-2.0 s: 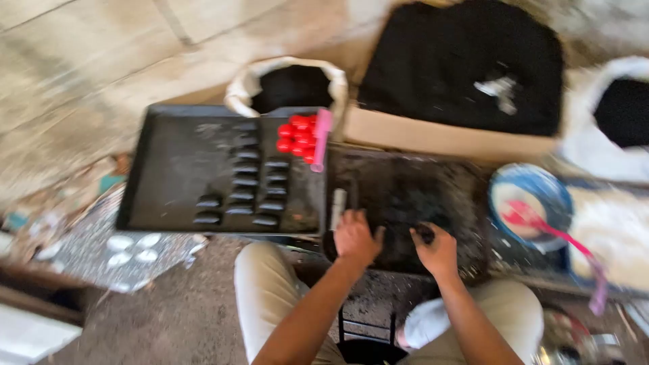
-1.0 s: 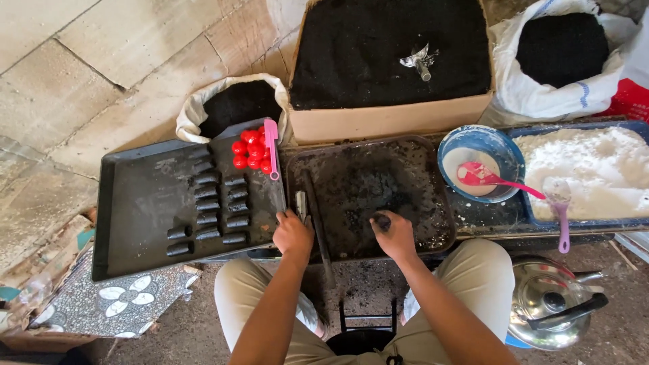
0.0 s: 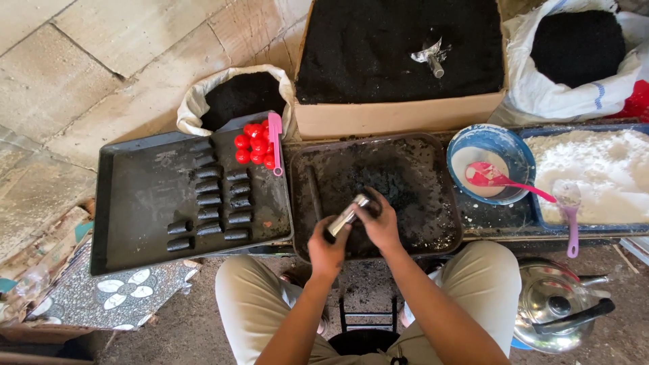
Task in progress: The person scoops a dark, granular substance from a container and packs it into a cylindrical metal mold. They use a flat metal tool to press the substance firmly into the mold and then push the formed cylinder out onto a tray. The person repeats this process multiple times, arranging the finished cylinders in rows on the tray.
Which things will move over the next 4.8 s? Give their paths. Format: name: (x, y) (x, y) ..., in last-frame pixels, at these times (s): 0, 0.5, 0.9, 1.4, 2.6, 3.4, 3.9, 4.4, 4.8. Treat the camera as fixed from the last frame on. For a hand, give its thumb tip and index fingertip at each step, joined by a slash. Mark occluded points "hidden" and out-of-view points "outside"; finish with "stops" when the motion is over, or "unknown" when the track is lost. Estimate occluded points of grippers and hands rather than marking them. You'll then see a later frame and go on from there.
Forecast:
cylindrical metal tube mold: (343, 219) (334, 209) (334, 205) stops
left hand: (349, 227)/(336, 219) (343, 210)/(330, 199) stops
right hand: (355, 203)/(367, 188) (365, 209)/(368, 204) (386, 185)/(396, 164) (386, 183)/(386, 168) (380, 170)/(385, 160) (334, 197)/(332, 186) (335, 200)/(334, 187) (325, 199)/(325, 184) (332, 203)/(331, 189)

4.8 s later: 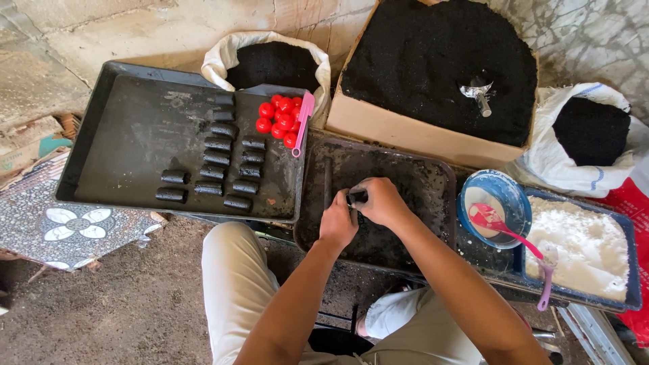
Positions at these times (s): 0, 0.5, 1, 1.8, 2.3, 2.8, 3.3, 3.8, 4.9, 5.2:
right hand: (355, 202)/(356, 188) (355, 204)/(353, 198) (372, 197)/(371, 189) (402, 200)/(411, 187) (402, 201)/(404, 192) (407, 192)/(413, 186) (359, 197)/(360, 185) (358, 200)/(353, 190) (404, 219)/(401, 204) (403, 215)/(402, 205)

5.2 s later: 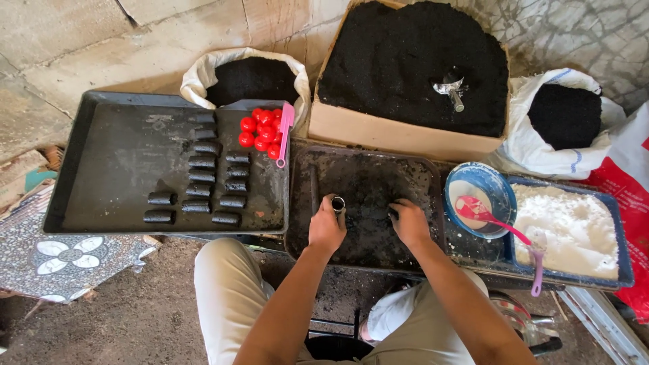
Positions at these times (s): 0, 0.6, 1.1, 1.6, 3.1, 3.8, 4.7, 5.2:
right hand: (392, 215)/(390, 205) (366, 195)/(374, 188) (338, 199)/(340, 185) (338, 206)/(337, 195) (346, 206)/(340, 198) (374, 226)/(371, 215) (358, 227)/(353, 225) (341, 202)/(335, 194)

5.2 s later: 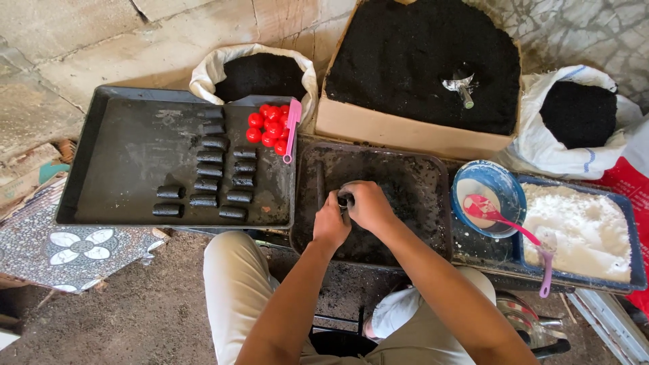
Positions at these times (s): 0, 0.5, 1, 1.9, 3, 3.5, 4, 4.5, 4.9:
right hand: (347, 198)/(341, 191) (349, 197)/(345, 187) (344, 199)/(343, 191) (348, 202)/(349, 197) (396, 190)/(399, 184) (400, 214)/(403, 206) (397, 230)/(397, 222) (346, 196)/(345, 188) (342, 200)/(346, 196)

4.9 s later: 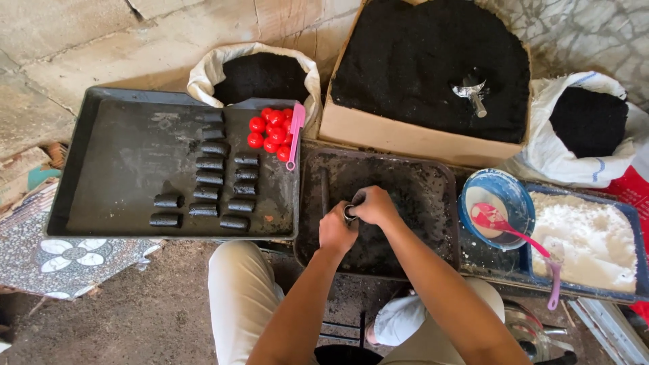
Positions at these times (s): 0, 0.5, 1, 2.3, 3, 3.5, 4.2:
right hand: (349, 212)/(353, 206) (355, 209)/(354, 208) (354, 210)/(356, 209) (402, 195)/(402, 191) (408, 231)/(411, 209) (412, 231)/(409, 228) (374, 207)/(375, 198)

